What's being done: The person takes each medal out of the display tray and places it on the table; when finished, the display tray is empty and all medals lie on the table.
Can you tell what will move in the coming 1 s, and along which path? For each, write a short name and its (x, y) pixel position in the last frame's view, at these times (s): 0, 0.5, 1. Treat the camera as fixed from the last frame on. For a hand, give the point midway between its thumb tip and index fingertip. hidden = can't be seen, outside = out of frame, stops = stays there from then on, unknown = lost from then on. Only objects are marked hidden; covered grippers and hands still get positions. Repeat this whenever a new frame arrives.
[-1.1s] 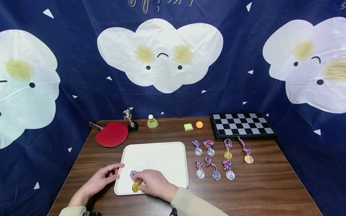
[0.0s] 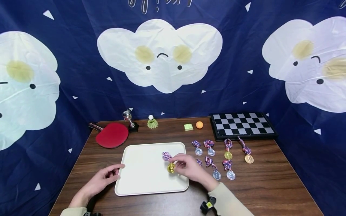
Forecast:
gold medal with striped ribbon: (170, 164) (211, 160) (245, 171)
right hand: (167, 167) (209, 164) (243, 174)

